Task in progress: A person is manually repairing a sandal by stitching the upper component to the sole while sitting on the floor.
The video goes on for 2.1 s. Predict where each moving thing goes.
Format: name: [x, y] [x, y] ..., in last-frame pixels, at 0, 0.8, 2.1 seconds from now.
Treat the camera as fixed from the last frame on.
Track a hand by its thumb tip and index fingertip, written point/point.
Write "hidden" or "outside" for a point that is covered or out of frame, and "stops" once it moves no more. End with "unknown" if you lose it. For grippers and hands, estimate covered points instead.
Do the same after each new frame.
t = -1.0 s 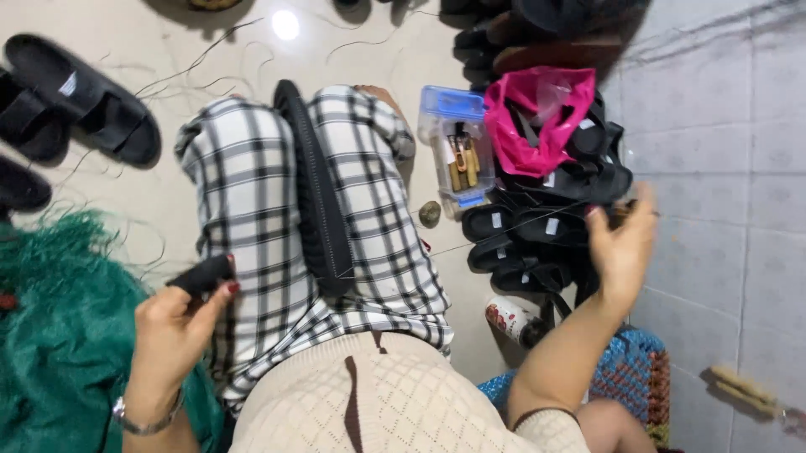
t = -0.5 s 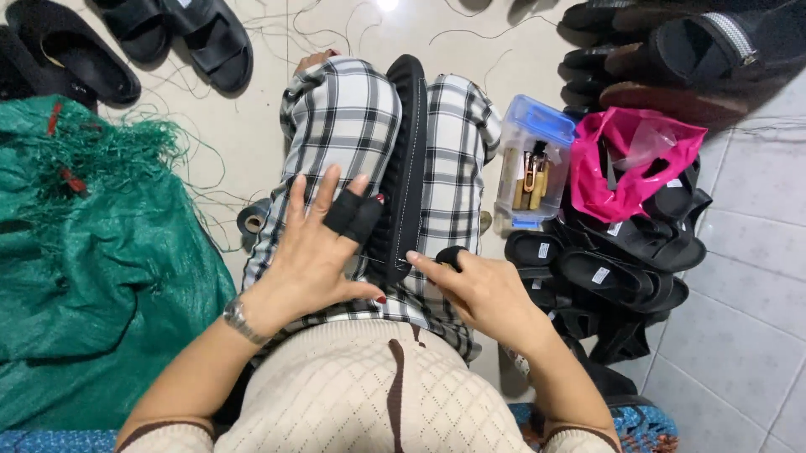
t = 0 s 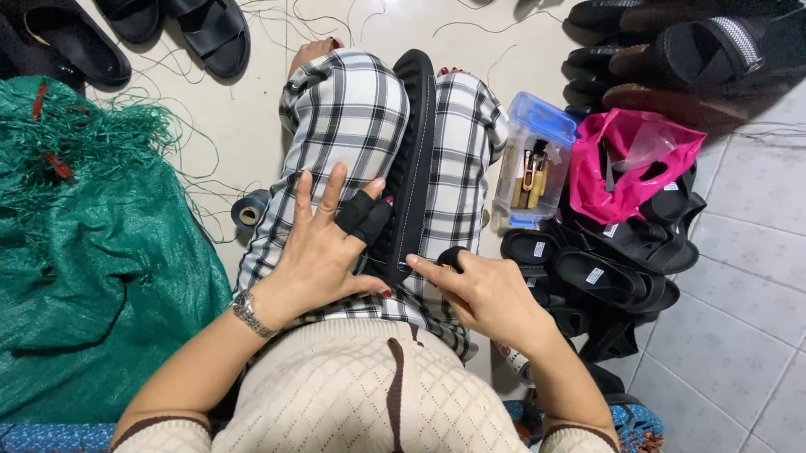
left hand: [384, 289]/[386, 206] [394, 293]/[389, 215] outside
right hand: [443, 285]/[413, 257] [438, 277]/[406, 260] [426, 284]/[417, 268]

